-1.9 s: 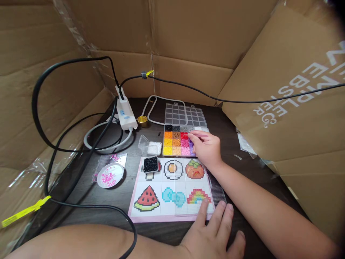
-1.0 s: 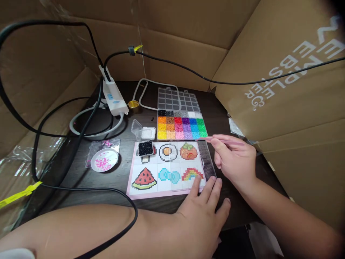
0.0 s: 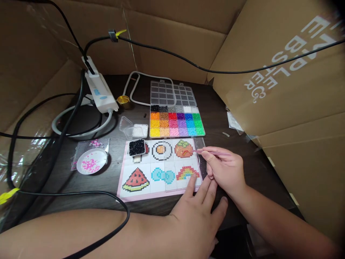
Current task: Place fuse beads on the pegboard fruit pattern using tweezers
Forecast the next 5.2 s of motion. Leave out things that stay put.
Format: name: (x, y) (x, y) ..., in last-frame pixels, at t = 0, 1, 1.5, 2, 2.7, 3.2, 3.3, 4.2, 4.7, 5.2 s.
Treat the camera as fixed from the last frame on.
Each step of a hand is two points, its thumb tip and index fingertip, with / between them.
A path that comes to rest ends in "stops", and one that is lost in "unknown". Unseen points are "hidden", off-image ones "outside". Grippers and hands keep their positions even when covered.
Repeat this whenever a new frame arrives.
pink tweezers: (211, 152) (211, 152) (211, 153) (214, 145) (185, 114) (185, 114) (185, 115) (185, 114) (185, 114) (188, 113)
left hand: (222, 239)/(226, 199) (222, 239)/(226, 199) (222, 240)/(226, 199) (224, 225)/(224, 200) (222, 215)/(223, 199) (223, 215)/(224, 199) (223, 215)/(224, 199) (229, 233)/(223, 197) (228, 235)/(224, 198) (228, 240)/(223, 198)
right hand: (202, 150)/(199, 151) (202, 150)/(199, 150) (200, 151)/(199, 151) (206, 142)/(204, 142) (176, 112)/(178, 114) (176, 113)/(177, 115) (176, 113)/(177, 115) (176, 112)/(177, 114) (177, 112)/(178, 114) (180, 111)/(180, 113)

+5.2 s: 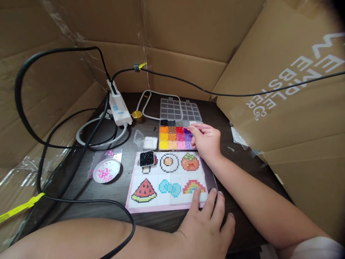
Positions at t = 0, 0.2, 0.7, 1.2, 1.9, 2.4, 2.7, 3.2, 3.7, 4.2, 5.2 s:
pink tweezers: (196, 127) (211, 127) (228, 159) (219, 163) (218, 163) (218, 164) (218, 164) (218, 164) (217, 164) (218, 162) (216, 160)
left hand: outside/(233, 215) outside/(233, 215) outside/(235, 216) (235, 257)/(234, 215) stops
right hand: (189, 126)/(189, 127) (201, 124)/(199, 126) (222, 156)/(221, 156) (212, 162)/(207, 162) (209, 161)/(206, 163) (210, 161)/(208, 163) (209, 161)/(207, 163) (209, 161)/(207, 163) (209, 161)/(206, 163) (210, 160)/(208, 161) (207, 158)/(206, 159)

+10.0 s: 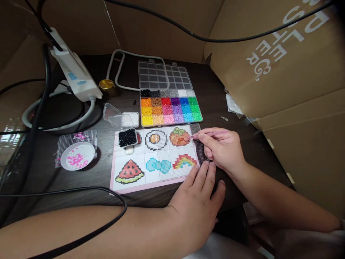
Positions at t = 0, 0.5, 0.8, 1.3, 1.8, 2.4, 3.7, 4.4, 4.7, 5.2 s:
pink tweezers: (207, 134) (208, 135) (207, 134) (207, 134) (207, 133) (208, 133) (179, 98) stops
right hand: (197, 133)/(195, 135) (198, 133)/(196, 137) (197, 133)/(195, 136) (198, 133)/(196, 137) (199, 133)/(197, 136) (201, 131)/(199, 134) (169, 96)/(170, 98) stops

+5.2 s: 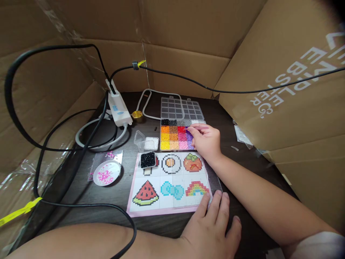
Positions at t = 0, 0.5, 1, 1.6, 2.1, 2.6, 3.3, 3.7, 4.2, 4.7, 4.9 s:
pink tweezers: (196, 128) (203, 125) (237, 163) (226, 170) (222, 168) stops
left hand: (243, 254)/(237, 217) outside/(238, 218) outside/(240, 218) outside/(239, 216) outside/(240, 214) outside/(241, 215) stops
right hand: (189, 127)/(189, 129) (195, 123)/(194, 125) (229, 157)/(227, 158) (218, 166)/(216, 167) (213, 165)/(212, 166) stops

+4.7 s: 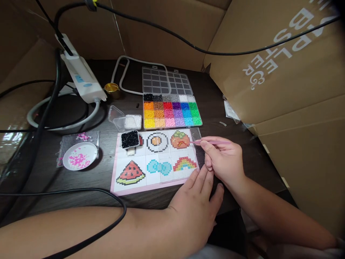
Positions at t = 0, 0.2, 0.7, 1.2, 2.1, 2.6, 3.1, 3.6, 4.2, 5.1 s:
pink tweezers: (209, 142) (209, 143) (209, 143) (208, 143) (200, 106) (178, 103) (182, 101) (173, 102) stops
left hand: (218, 220)/(222, 184) (219, 220)/(222, 183) (219, 221)/(222, 184) (219, 221)/(222, 184) (219, 216)/(218, 184) (217, 202)/(218, 185) stops
right hand: (200, 140)/(198, 141) (200, 140)/(199, 142) (200, 140)/(198, 142) (199, 141)/(198, 142) (185, 105)/(187, 109) (168, 101)/(169, 105) (172, 98)/(174, 103) (163, 102)/(163, 104) stops

